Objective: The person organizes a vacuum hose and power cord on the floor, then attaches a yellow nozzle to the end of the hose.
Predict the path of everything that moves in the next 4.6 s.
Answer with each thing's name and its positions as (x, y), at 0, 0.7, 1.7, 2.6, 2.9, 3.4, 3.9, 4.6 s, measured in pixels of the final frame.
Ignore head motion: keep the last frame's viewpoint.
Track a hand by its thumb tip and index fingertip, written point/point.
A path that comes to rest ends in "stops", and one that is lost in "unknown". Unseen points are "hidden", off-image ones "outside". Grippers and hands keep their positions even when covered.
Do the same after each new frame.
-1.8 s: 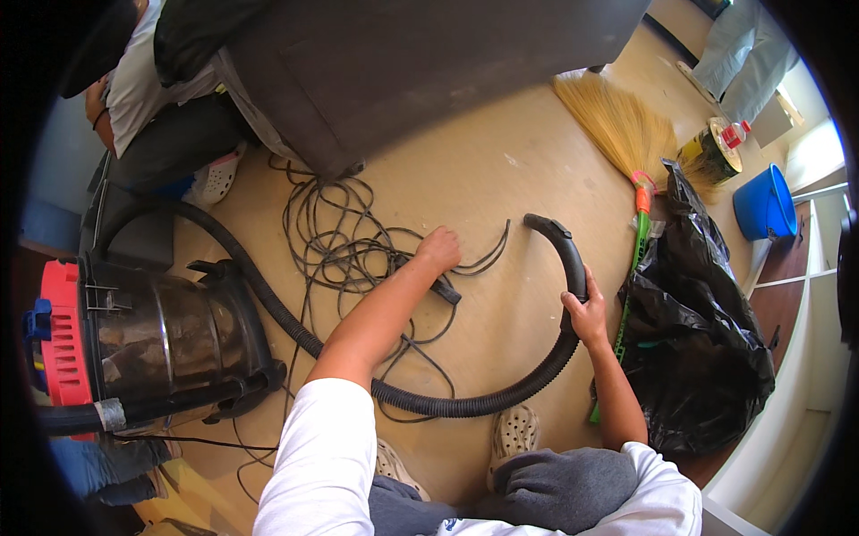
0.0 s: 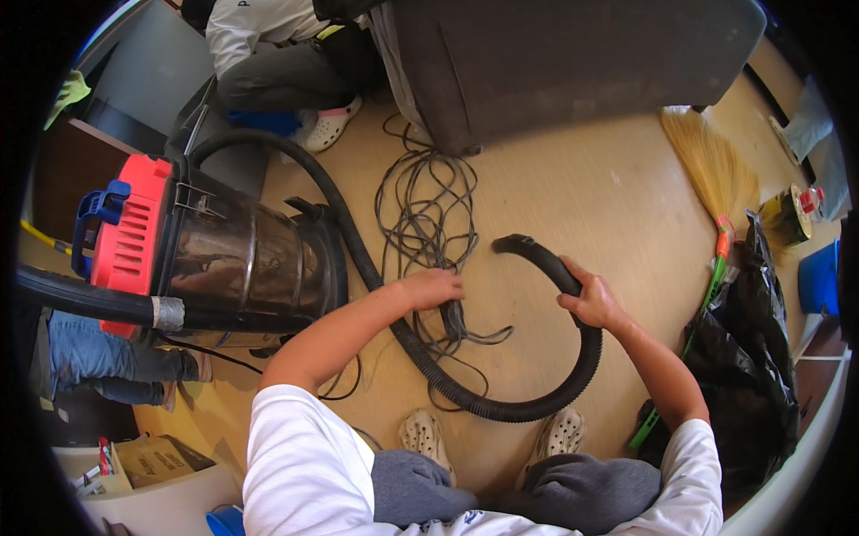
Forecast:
black ribbed vacuum hose: (463, 398) (464, 391) (456, 410) (457, 408) (456, 407) (466, 413) (462, 407) (473, 353)
tangled black extension cord with power strip: (432, 248) (436, 255) (441, 238) (440, 238) (441, 234) (426, 236) (417, 237) (427, 226)
left hand: (438, 296)/(455, 296) (427, 303)/(422, 291) (448, 268)/(456, 266) (458, 273)/(458, 267) (462, 269)/(461, 264) (403, 261)/(404, 254) (391, 256)/(391, 249) (495, 256)/(490, 239)
right hand: (566, 299)/(565, 258) (581, 291)/(585, 252) (539, 348)/(540, 302) (550, 346)/(555, 298) (549, 350)/(554, 301) (588, 355)/(605, 312) (597, 347)/(614, 309) (574, 196)/(583, 176)

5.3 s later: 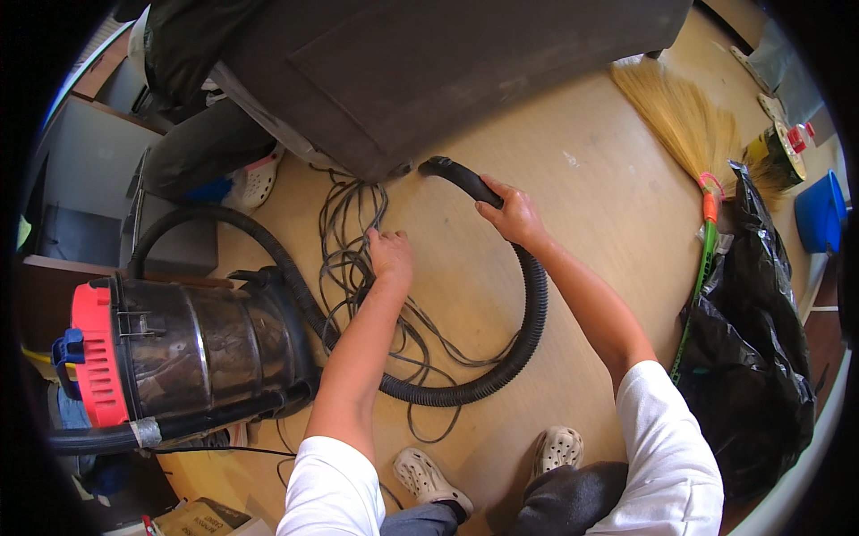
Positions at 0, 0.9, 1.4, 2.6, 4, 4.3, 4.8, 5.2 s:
black ribbed vacuum hose: (443, 397) (445, 388) (450, 351) (447, 429) (410, 411) (430, 430) (435, 432) (431, 448)
tangled black extension cord with power strip: (360, 261) (361, 257) (387, 278) (370, 266) (335, 296) (345, 271) stops
long translucent plastic strip: (268, 123) (268, 123) (268, 123) (268, 123) (268, 123) (308, 159) (274, 221) (260, 236)
left hand: (395, 255)/(393, 238) (388, 231)/(391, 201) (395, 246)/(378, 201) (403, 248)/(394, 221) (326, 272)/(318, 264) (364, 192)/(337, 186) (242, 218)/(254, 215) (321, 248)/(269, 238)
right hand: (481, 213)/(486, 184) (481, 189)/(487, 160) (556, 137)/(569, 125) (556, 301)/(561, 264) (447, 291)/(424, 260) (458, 311)/(439, 279) (543, 321)/(550, 284) (549, 357)/(554, 319)

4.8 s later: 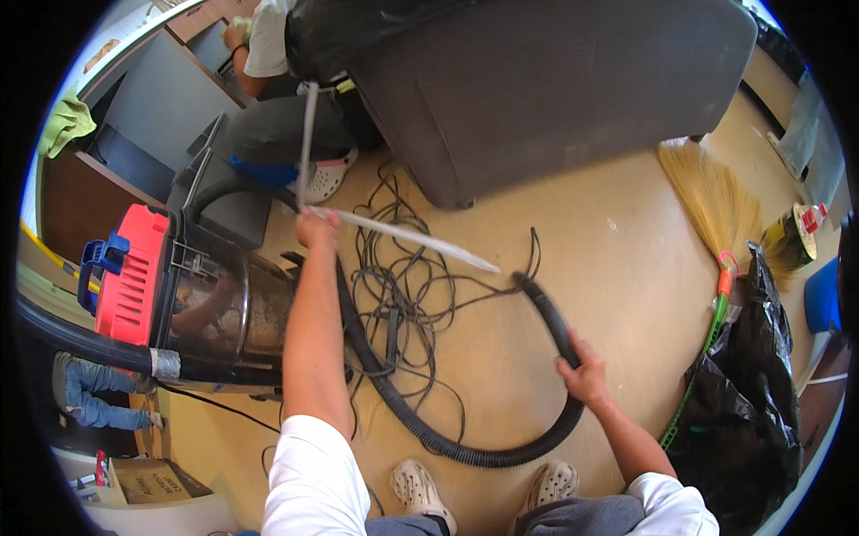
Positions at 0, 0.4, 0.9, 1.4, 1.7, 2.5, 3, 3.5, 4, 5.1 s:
black ribbed vacuum hose: (443, 446) (435, 460) (438, 467) (485, 447) (543, 442) (439, 436) (413, 437) (392, 441) (395, 421) (411, 403)
tangled black extension cord with power strip: (396, 281) (396, 281) (394, 283) (454, 291) (558, 308) (538, 320) stops
long translucent plastic strip: (342, 217) (326, 227) (407, 220) stops
left hand: (304, 207)/(315, 208) (372, 255)/(323, 233) (418, 302)/(403, 269) (488, 300)/(484, 291) (630, 321)/(624, 318) (369, 365)/(367, 358) (374, 373)/(369, 361) (353, 372)/(341, 354) (367, 364)/(357, 344) (378, 386)/(375, 372)
right hand: (562, 360)/(574, 328) (562, 392)/(572, 360) (532, 387)/(542, 354) (662, 371)/(678, 343) (734, 390)/(749, 344) (488, 302)/(486, 268) (445, 292)/(443, 264) (406, 307)/(401, 285) (399, 271)/(404, 255) (419, 207)/(409, 176)

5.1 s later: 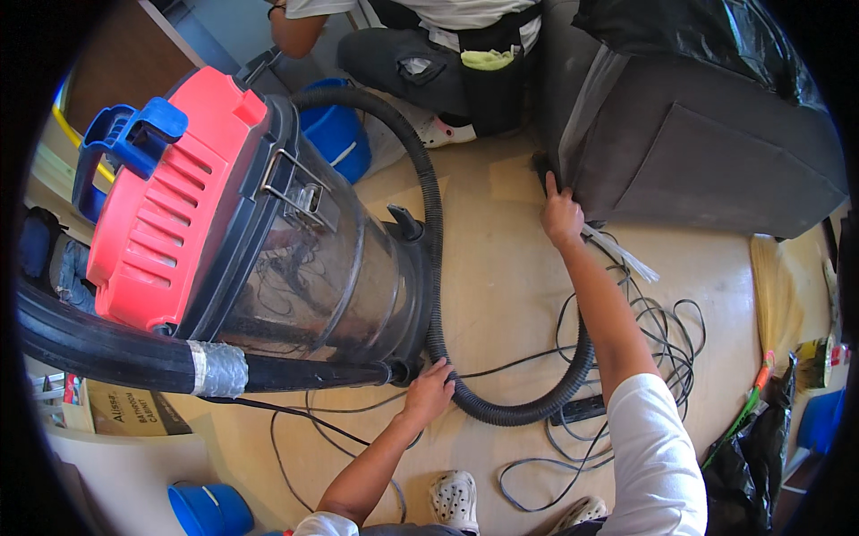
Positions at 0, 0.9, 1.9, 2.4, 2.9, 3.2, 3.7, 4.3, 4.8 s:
black ribbed vacuum hose: (476, 407) (470, 396) (467, 474) (509, 509) (515, 492) (521, 505) (526, 498) (524, 508) (553, 517)
tangled black extension cord with power strip: (654, 355) (654, 355) (635, 369) (629, 378) (646, 361) (653, 375) stops
left hand: (452, 384)/(450, 367) (454, 393)/(454, 372) (462, 398)/(465, 394) (518, 489)/(527, 480) (562, 440)/(565, 417) (588, 476)/(605, 445) (559, 462)/(567, 435) (539, 434)/(549, 413) (592, 411)/(579, 400)
right hand: (550, 208)/(552, 172) (522, 203)/(520, 168) (579, 398)/(579, 350) (620, 470)/(628, 422) (638, 437)/(656, 392) (643, 469)/(664, 428) (656, 460)/(683, 421) (661, 501)/(692, 461) (651, 516)/(681, 477)

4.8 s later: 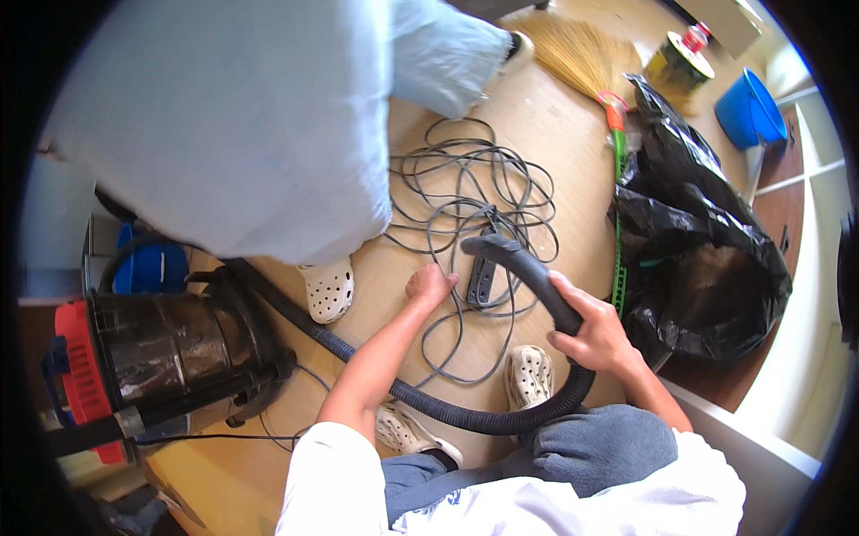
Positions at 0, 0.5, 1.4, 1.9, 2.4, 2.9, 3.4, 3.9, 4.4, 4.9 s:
black ribbed vacuum hose: (423, 402) (415, 411) (440, 407) (453, 421) (450, 416) (430, 410) (433, 414) (400, 409) (399, 433) (362, 433)
tangled black extension cord with power strip: (476, 208) (473, 210) (478, 211) (475, 196) (475, 166) stops
left hand: (455, 279)/(439, 280) (422, 271)/(412, 276) (474, 296)/(436, 267) (496, 282)/(455, 263) (466, 197)/(444, 191) (449, 212)/(435, 202) (461, 208)/(449, 191) (345, 395)/(338, 384) (299, 453)/(288, 434) (260, 422)/(252, 415)
right hand: (558, 336)/(555, 276) (513, 346)/(498, 292) (603, 329)/(633, 284) (594, 340)/(619, 291) (583, 324)/(598, 273) (584, 347)/(570, 292) (531, 365)/(480, 329) (426, 252)/(403, 220) (423, 255)/(405, 218) (290, 266)/(279, 243)

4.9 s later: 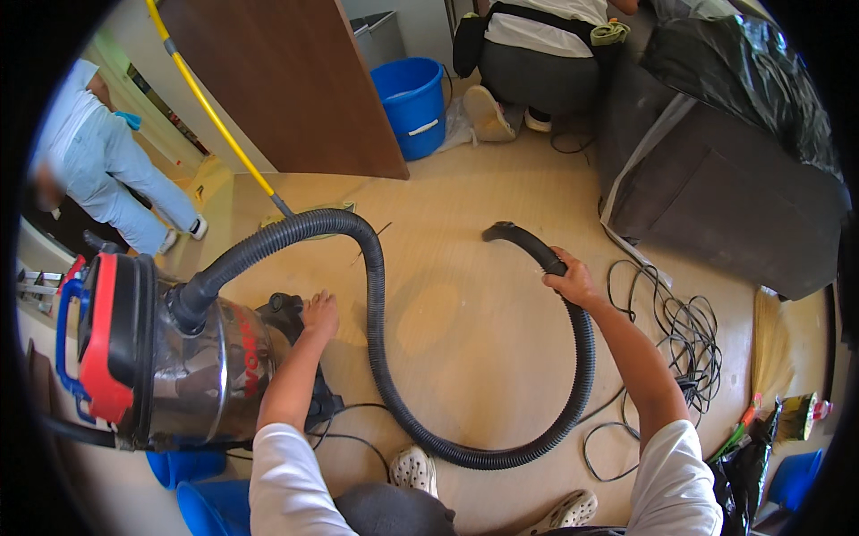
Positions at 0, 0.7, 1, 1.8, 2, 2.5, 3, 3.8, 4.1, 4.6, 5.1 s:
black ribbed vacuum hose: (416, 430) (408, 429) (394, 421) (528, 457) stops
thin dark stick: (378, 233) (385, 240) (312, 275) (470, 351) (526, 374) (655, 419) (646, 376) (669, 433) (680, 452) (727, 523) hidden
black garbage bag: (741, 476) (741, 476) (741, 476) (741, 476) (741, 476) (741, 476) (741, 476) (741, 476) (741, 476) (690, 526) (689, 521)
left hand: (332, 313)/(331, 299) (362, 261)/(362, 265) (335, 294)/(337, 298) (496, 402)/(487, 402) (505, 401)/(521, 389) (651, 409)/(648, 410) (618, 334)/(619, 339) (650, 380)/(642, 393) (632, 363)/(625, 374) (585, 323)/(583, 286) (548, 315)/(545, 284)
right hand: (548, 280)/(551, 252) (531, 282)/(538, 261) (548, 301)/(560, 266) (592, 434)/(593, 427) (660, 446)/(646, 449) (647, 428)/(628, 436) (621, 460)/(614, 468) (630, 446)/(627, 449) (650, 452)/(648, 451) unknown

